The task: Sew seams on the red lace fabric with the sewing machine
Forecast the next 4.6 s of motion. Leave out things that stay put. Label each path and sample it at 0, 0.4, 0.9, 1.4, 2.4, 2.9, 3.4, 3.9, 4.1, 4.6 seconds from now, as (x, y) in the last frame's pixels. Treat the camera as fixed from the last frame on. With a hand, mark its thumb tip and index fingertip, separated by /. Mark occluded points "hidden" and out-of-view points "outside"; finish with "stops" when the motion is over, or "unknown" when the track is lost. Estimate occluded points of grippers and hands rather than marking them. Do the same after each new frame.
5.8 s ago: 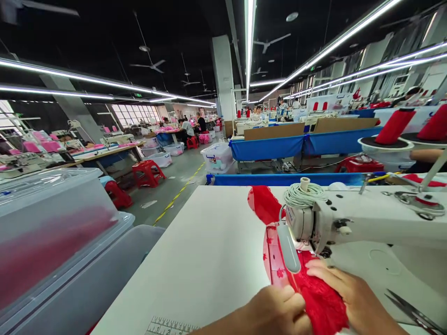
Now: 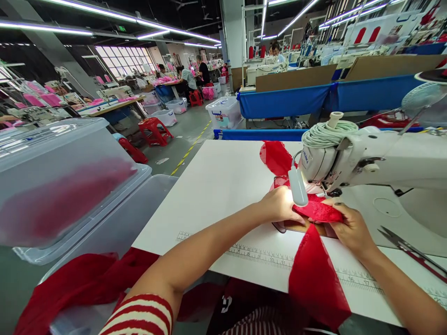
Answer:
red lace fabric piece: (311, 207) (307, 215) (308, 219) (307, 216) stops
left hand: (301, 220)/(292, 211) (291, 209)/(287, 219) (296, 212)/(294, 222) (297, 210)/(299, 214) (300, 212)/(303, 211) (297, 225)/(303, 211) (304, 222)/(302, 212) (315, 228)/(302, 208) (312, 228)/(302, 207) (299, 221)/(303, 213)
right hand: (323, 212)/(317, 212) (322, 220)/(307, 215) (324, 216)/(312, 224) (328, 217)/(306, 218) (328, 217)/(308, 218) (324, 210)/(309, 216) (321, 210)/(314, 220) (321, 209)/(309, 213) (321, 210)/(312, 215) (332, 226)/(306, 212)

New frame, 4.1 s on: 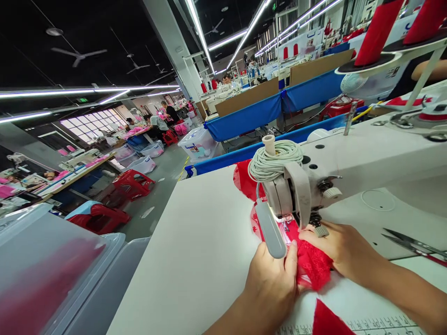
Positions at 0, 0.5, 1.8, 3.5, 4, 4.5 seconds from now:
red lace fabric piece: (302, 253) (302, 252) (306, 236) (306, 242) (304, 251) (303, 251)
left hand: (313, 275)/(293, 242) (295, 269)/(296, 251) (284, 240)/(291, 246) (282, 248)/(284, 261) (284, 253)/(291, 264) (317, 287)/(299, 254)
right hand: (316, 238)/(308, 247) (336, 257)/(300, 248) (335, 234)/(323, 230) (338, 239)/(339, 239) (319, 247)/(319, 265) (320, 246)/(302, 250)

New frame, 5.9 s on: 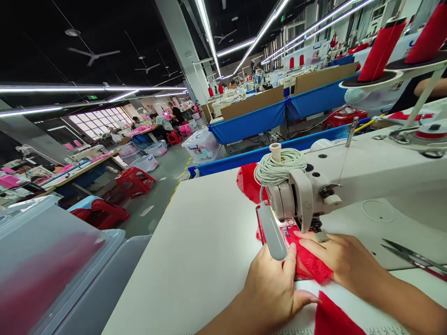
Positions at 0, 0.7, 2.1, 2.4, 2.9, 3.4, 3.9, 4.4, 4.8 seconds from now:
red lace fabric piece: (299, 251) (298, 250) (295, 240) (296, 245) (297, 247) (297, 245) (295, 242) (291, 239) (291, 237)
left hand: (331, 314)/(297, 248) (330, 314)/(296, 249) (291, 252)/(293, 260) (285, 261)/(290, 274) (335, 331)/(303, 266) (333, 321)/(301, 258) (340, 328)/(301, 252) outside/(298, 253) (342, 330)/(296, 250)
right hand: (318, 251)/(303, 248) (319, 249)/(313, 259) (313, 254)/(298, 252) (329, 256)/(308, 259) (331, 259)/(313, 262) (333, 253)/(313, 256) (323, 247)/(310, 252) (327, 252)/(307, 255) (326, 250)/(308, 254)

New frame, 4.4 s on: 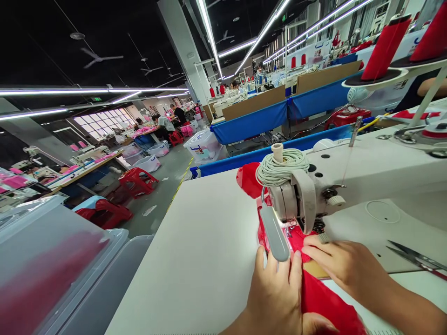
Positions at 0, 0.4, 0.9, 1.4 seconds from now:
red lace fabric piece: (330, 307) (330, 307) (326, 299) (325, 298)
left hand: outside/(300, 252) (345, 331)/(299, 250) (344, 334)/(309, 246) (346, 325)/(302, 243)
right hand: (330, 252)/(310, 255) (328, 249)/(311, 253) (326, 260)/(300, 255) (322, 254)/(303, 259)

